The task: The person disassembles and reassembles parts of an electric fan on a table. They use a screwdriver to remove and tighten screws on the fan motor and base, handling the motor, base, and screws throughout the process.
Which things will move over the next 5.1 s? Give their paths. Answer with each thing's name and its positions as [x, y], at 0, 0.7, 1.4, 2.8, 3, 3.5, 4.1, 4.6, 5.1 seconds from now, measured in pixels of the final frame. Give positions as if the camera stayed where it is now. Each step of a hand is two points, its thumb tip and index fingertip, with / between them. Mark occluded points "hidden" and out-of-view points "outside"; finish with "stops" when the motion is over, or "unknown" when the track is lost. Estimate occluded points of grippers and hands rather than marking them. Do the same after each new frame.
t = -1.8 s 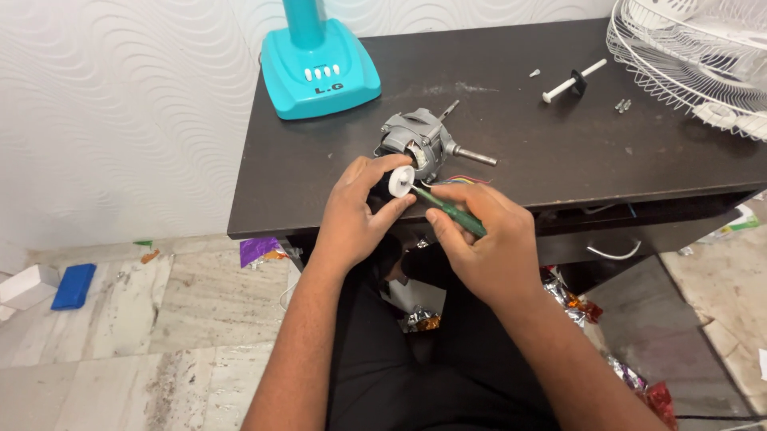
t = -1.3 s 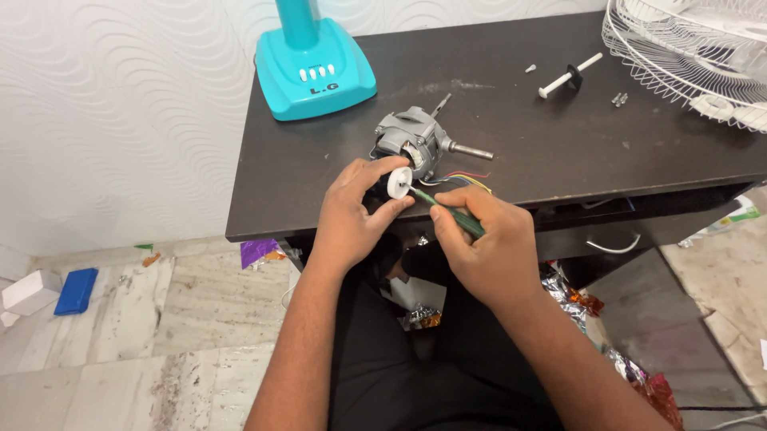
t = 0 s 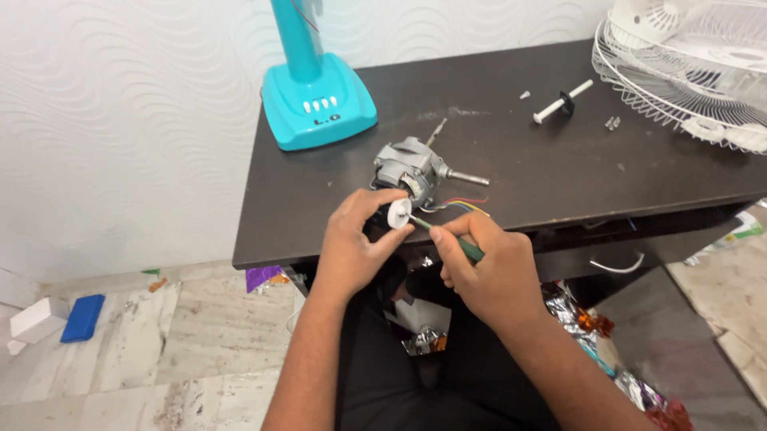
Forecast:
right hand: [438, 234]/[444, 239] [436, 236]/[443, 230] [441, 234]/[442, 226] [440, 237]/[443, 223] [446, 234]/[447, 231] [437, 235]/[442, 232] [437, 232]/[443, 226] stops

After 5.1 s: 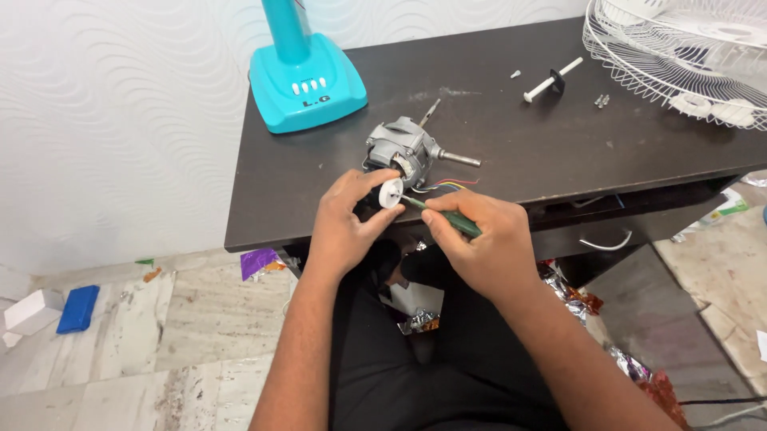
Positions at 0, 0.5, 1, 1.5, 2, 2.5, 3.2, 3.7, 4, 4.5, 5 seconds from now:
grey metal fan motor: [399, 152] [401, 156] [401, 153] [416, 138] [419, 137] [415, 137] [409, 141] [411, 142] [413, 140] [414, 141] [420, 140]
white plastic gear: [391, 193] [387, 189] [383, 180] [402, 163] [404, 169] [409, 162] [423, 165] [419, 169] [410, 171] [415, 170] [420, 164]
green screwdriver: [441, 215] [445, 215] [515, 174] [480, 162] stops
small metal screw: hidden hidden hidden [409, 172] [412, 176] hidden hidden hidden hidden hidden [623, 109]
left hand: [400, 211]/[391, 173] [402, 215]/[394, 177] [400, 209]/[395, 169] [410, 192]/[407, 154] [409, 190]/[407, 156] [406, 193]/[403, 156] [399, 194]/[394, 159] [399, 196]/[394, 159] [400, 197]/[399, 158] [399, 199]/[403, 154] [395, 189]/[396, 134]
right hand: [430, 210]/[435, 203] [435, 213]/[438, 202] [511, 172]/[512, 163] [496, 174]/[492, 165] [409, 184]/[416, 173] [529, 145]/[533, 145] [606, 116]/[608, 111] [606, 113]/[609, 112] [605, 113]/[611, 111] [600, 112]/[616, 113] [445, 182]/[455, 157]

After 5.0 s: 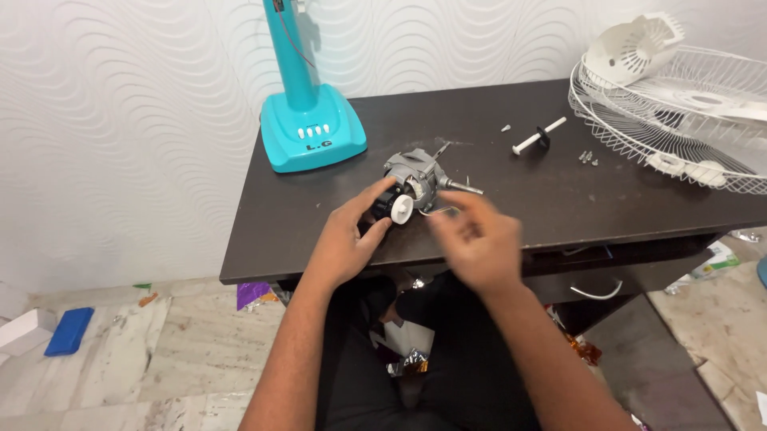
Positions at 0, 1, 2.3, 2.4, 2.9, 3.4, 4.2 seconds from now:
grey metal fan motor: [412, 181] [401, 183] [452, 123] [466, 127] [471, 119] [489, 157] hidden
white plastic gear: [401, 210] [546, 183] [547, 190] stops
left hand: [389, 224]/[391, 175] [379, 225]/[372, 179] [506, 289]/[483, 190] [505, 283]/[477, 186] [543, 234]/[513, 150] [536, 230]/[506, 167] [544, 239]/[507, 194]
right hand: [435, 219]/[445, 197] [554, 185]/[540, 186] [455, 156]/[455, 114] [467, 153]/[465, 112] [449, 156]/[445, 122] [469, 190]/[456, 155] [450, 174]/[448, 154]

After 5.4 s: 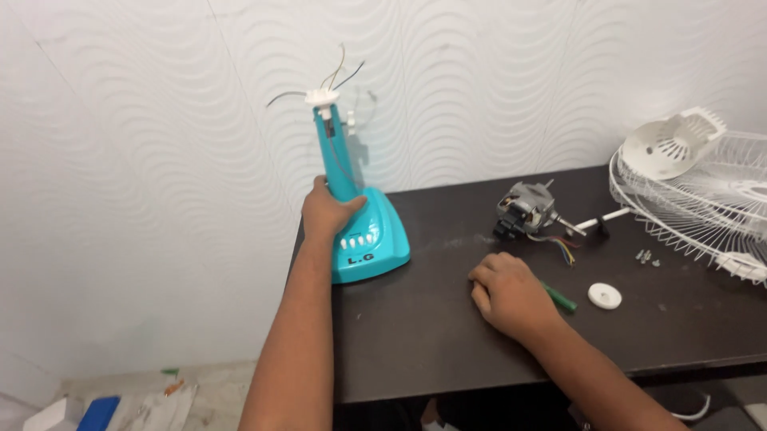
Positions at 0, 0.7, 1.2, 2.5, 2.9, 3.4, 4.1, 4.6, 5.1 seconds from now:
turquoise fan base: [358, 223] [391, 275] [385, 277] [397, 298] [403, 317] [397, 329] [388, 359] [383, 361] [388, 343]
small white knob: [350, 122] [394, 165] [392, 159] [414, 171] [414, 181] [415, 199] [408, 222] [414, 216] [426, 200]
left hand: [363, 201]/[330, 183] [380, 262]/[349, 244] [372, 268]/[346, 245] [373, 242]/[348, 220] [403, 163]/[392, 157] [400, 181]/[408, 191] [389, 202]/[408, 197] [374, 215]/[402, 191] [381, 248]/[376, 250]
right hand: [478, 288]/[474, 280] [453, 325]/[453, 278] [446, 330]/[449, 306] [446, 320]/[446, 293] [446, 324]/[453, 311] [454, 301]/[465, 314] [411, 214]/[406, 246] [399, 241]/[413, 215] [373, 234]/[412, 195]

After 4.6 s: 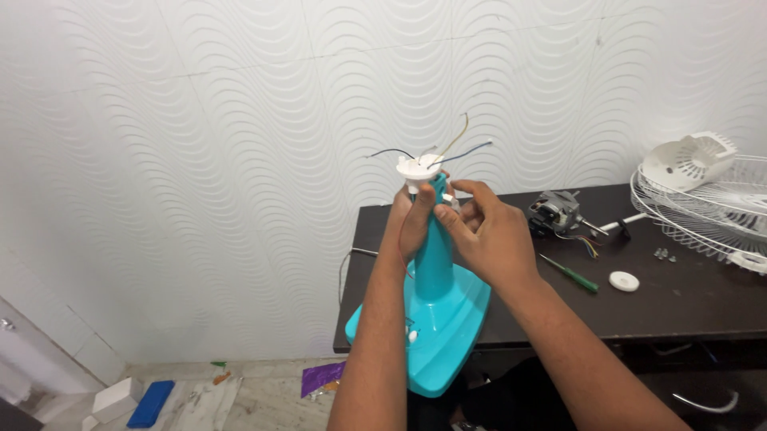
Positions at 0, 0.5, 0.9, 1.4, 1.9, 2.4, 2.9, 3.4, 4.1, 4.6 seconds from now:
turquoise fan base: [430, 302] [434, 291] [433, 292] [441, 300] [460, 316] [449, 320] [452, 322] [452, 330] [451, 330] [446, 326]
small white knob: [451, 201] [460, 191] [461, 190] [472, 198] [490, 203] [478, 219] [479, 224] stops
left hand: [423, 188]/[443, 176] [417, 235]/[411, 240] [353, 272]/[341, 296] [420, 209]/[393, 184] [491, 178]/[467, 179] [476, 193]/[470, 198] [481, 197]/[472, 209] [461, 213]/[467, 211] [461, 205]/[465, 202] [450, 201]/[445, 211]
right hand: [442, 213]/[454, 194] [418, 209]/[452, 179] [418, 211]/[450, 186] [426, 218]/[460, 193] [435, 231]/[486, 201] [490, 256]/[471, 210] [487, 218]/[485, 219] [488, 227]/[495, 211] [481, 235]/[483, 222] unknown

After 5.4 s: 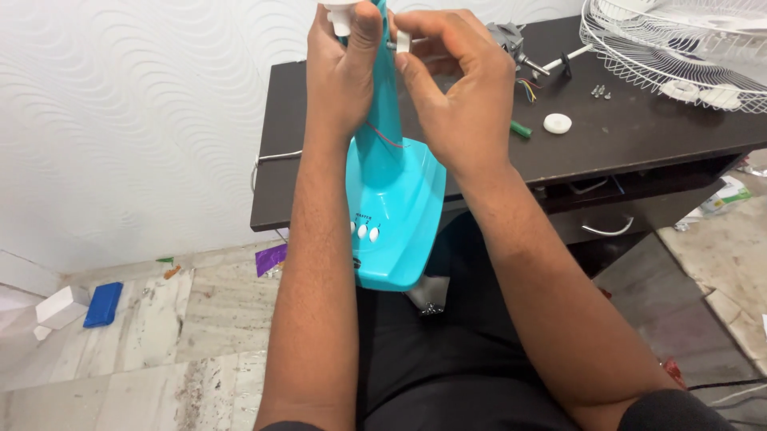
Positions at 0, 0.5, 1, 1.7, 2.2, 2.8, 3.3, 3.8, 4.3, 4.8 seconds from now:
turquoise fan base: [382, 188] [383, 192] [384, 194] [338, 170] [370, 157] [342, 160] [333, 148] [335, 139] [329, 141] [324, 146]
small white knob: [403, 42] hidden hidden [486, 79] [465, 128] [449, 132] [436, 135] [431, 132] [430, 131] [432, 139]

